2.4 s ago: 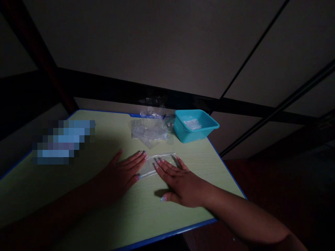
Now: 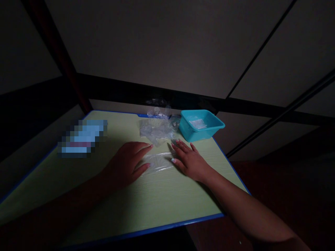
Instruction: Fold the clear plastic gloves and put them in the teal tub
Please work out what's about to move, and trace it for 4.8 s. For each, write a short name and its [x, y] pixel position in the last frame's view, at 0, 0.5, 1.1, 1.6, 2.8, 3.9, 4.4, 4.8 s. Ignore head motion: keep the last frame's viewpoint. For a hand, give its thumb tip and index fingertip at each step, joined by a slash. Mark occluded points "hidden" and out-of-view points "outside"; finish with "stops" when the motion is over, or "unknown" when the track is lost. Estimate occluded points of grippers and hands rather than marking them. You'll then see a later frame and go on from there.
clear plastic glove: [157, 163] [149, 165] [149, 165] [149, 165] [147, 166] [149, 162] [153, 157] [156, 161]
left hand: [148, 162]/[153, 148] [133, 140]/[131, 144] [139, 159]/[132, 157] [138, 161]/[133, 158] [140, 159]/[142, 155] [145, 151]/[144, 154] [143, 158]/[145, 150] [146, 159]/[146, 155]

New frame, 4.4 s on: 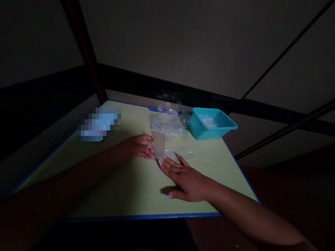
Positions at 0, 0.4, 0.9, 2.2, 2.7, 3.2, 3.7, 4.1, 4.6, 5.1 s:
clear plastic glove: [162, 150] [165, 154] [163, 157] [171, 156] [173, 157] [171, 161] [171, 160] [173, 160] [173, 161] [173, 157]
left hand: [153, 150]/[154, 142] [155, 151]/[155, 147] [154, 153]/[155, 151] [162, 153]/[167, 144] [164, 161]/[169, 145] [164, 172]/[170, 145] [163, 168]/[164, 161] [164, 164]/[169, 147] [164, 162]/[169, 151] [164, 164]/[169, 153]
right hand: [166, 200]/[159, 165] [167, 202]/[157, 168] [169, 182]/[166, 151] [184, 161]/[179, 152] [183, 147]/[181, 146] [185, 164]/[181, 161] [185, 158]/[180, 152] [184, 152]/[184, 149] [186, 154]/[185, 149] [188, 147]/[186, 145]

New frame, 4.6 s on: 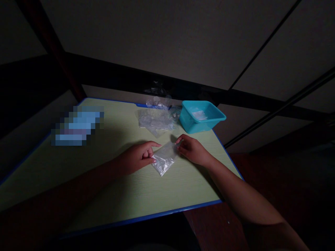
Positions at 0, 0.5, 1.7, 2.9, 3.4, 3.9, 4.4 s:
clear plastic glove: [165, 158] [166, 154] [163, 153] [162, 151] [163, 151] [160, 145] [160, 144]
left hand: [155, 160]/[161, 148] [155, 162]/[161, 150] [155, 164]/[162, 153] [154, 155]/[158, 139] [157, 161]/[162, 147] [160, 177]/[170, 160] [160, 179]/[171, 160]
right hand: [178, 150]/[177, 145] [179, 142]/[177, 140] [172, 140]/[174, 142] [165, 138]/[167, 140] [164, 138]/[166, 139] [164, 137]/[164, 136] [165, 137]/[162, 136]

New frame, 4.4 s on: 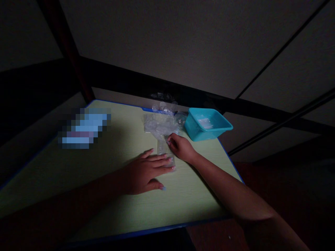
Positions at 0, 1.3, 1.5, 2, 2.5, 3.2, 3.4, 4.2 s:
clear plastic glove: [164, 151] [163, 155] [165, 162] [167, 161] [168, 155] stops
left hand: [164, 188]/[175, 169] [163, 186]/[175, 169] [162, 178]/[169, 165] [159, 182]/[171, 165] [160, 183]/[170, 165] [161, 184]/[171, 164] [162, 183]/[171, 165] [160, 186]/[170, 173]
right hand: [169, 143]/[167, 142] [167, 161]/[158, 148] [167, 162]/[158, 148] [171, 157]/[162, 143] [187, 176]/[176, 170] [183, 176]/[172, 170] [184, 176]/[171, 172] [184, 188]/[172, 176]

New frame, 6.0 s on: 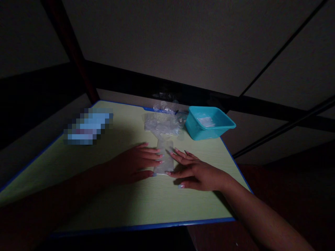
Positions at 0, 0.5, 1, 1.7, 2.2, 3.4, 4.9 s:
clear plastic glove: [164, 157] [162, 168] [162, 167] [161, 166] [161, 166] [163, 167] [168, 157]
left hand: [154, 176]/[163, 165] [158, 199]/[173, 167] [153, 186]/[165, 163] [153, 181]/[166, 172] [151, 172]/[165, 172] [159, 173]/[155, 176] [154, 188]/[166, 160]
right hand: [181, 188]/[168, 175] [181, 197]/[167, 186] [182, 197]/[167, 185] [193, 218]/[172, 197] [186, 229]/[165, 189] [205, 215]/[171, 171] [173, 170]/[169, 147]

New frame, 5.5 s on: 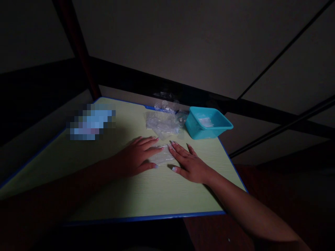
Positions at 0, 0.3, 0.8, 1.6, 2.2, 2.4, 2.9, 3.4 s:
left hand: [156, 164]/[162, 149] [150, 149]/[151, 136] [148, 155]/[151, 137] stops
right hand: [173, 168]/[169, 147] [172, 159]/[168, 146] [168, 146]/[168, 143] [177, 143]/[173, 145] [178, 144]/[173, 148] [177, 145]/[172, 149] [172, 146]/[170, 150] [168, 153]/[169, 151]

